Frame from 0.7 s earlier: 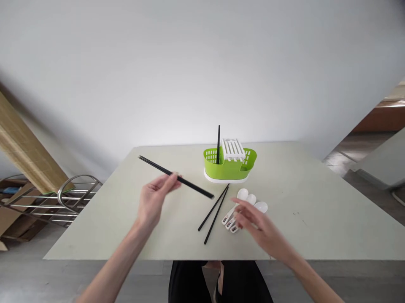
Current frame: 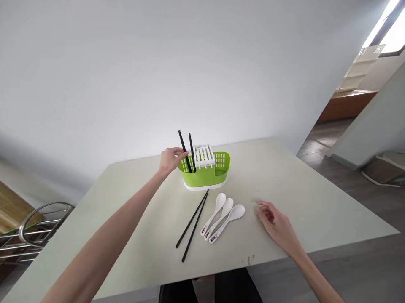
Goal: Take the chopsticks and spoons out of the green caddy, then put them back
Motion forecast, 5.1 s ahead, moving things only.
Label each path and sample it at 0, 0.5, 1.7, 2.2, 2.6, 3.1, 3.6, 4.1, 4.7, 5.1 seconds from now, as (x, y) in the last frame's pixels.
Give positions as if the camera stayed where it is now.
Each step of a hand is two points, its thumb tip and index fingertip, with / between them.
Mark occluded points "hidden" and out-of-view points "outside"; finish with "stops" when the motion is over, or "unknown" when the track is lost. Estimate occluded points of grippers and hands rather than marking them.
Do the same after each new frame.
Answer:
pair of black chopsticks: (194, 224) (194, 224) (167, 218) (159, 209) (161, 201) (177, 199) (174, 150) (179, 154) stops
white plastic spoon: (214, 213) (214, 213) (214, 213) (214, 213) (214, 213) (214, 213) (214, 213) (214, 213) (214, 213) (208, 223)
left hand: (190, 153)/(186, 154) (192, 155)/(188, 155) (170, 218)/(170, 221) (161, 219)/(161, 215) (167, 214)/(168, 212) (172, 192)/(173, 194) (177, 150)/(173, 151) (185, 156)/(178, 156) (151, 207)/(153, 214) (149, 216)/(152, 220)
right hand: (258, 209)/(256, 205) (258, 209)/(255, 206) (259, 213)/(258, 208) (199, 235)/(195, 232) (194, 236)/(191, 223) (211, 224)/(205, 222) (252, 211)/(248, 210) (251, 210)/(248, 210) (239, 200)/(240, 198) (213, 201)/(218, 203)

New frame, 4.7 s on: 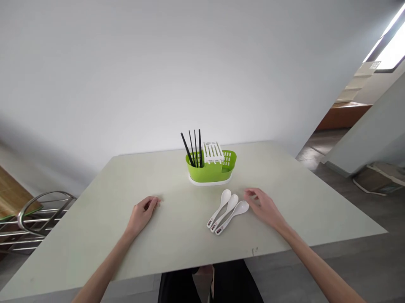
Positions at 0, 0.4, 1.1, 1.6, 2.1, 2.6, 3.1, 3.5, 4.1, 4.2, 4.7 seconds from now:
white plastic spoon: (220, 207) (213, 215) (210, 215) (199, 218) (188, 214) (187, 199) (194, 149) (192, 159) (183, 156) (184, 156) (187, 157)
left hand: (159, 197)/(160, 205) (157, 205)/(158, 210) (156, 206)/(158, 212) stops
right hand: (245, 195)/(244, 194) (217, 196)/(222, 198) (217, 202)/(222, 201) (203, 203)/(208, 201) (199, 199)/(204, 202) (196, 174)/(202, 182) (196, 130)/(201, 131) (186, 151)/(189, 149) (181, 160)/(182, 161) (182, 160)/(183, 160) (184, 152)/(187, 151)

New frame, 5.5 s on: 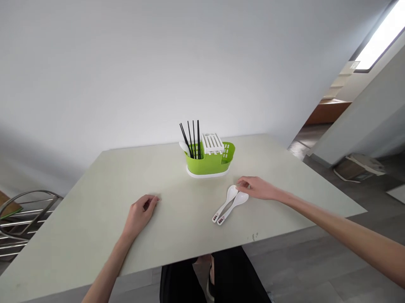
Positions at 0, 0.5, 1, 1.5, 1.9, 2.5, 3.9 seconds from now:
white plastic spoon: (226, 202) (218, 197) (189, 141) (184, 152) (183, 154) (184, 153) hidden
white plastic spoon: (234, 206) (234, 206) (234, 206) (234, 206) (234, 206) (234, 206) (187, 159)
right hand: (238, 187)/(237, 187) (223, 177)/(222, 179) (196, 124)/(196, 126) (186, 151)/(187, 152) (182, 157)/(182, 152) (239, 192)/(243, 192) (195, 155)/(194, 158)

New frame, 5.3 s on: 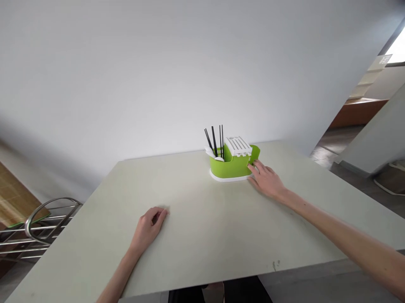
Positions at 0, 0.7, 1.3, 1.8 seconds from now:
green utensil caddy: (234, 162) (263, 153) stops
left hand: (166, 211)/(166, 217) (167, 210)/(166, 217) (164, 215)/(165, 217) (153, 228)/(148, 213)
right hand: (251, 176)/(248, 166) (281, 172)/(278, 156) (281, 197)/(282, 186) (283, 208)/(281, 194)

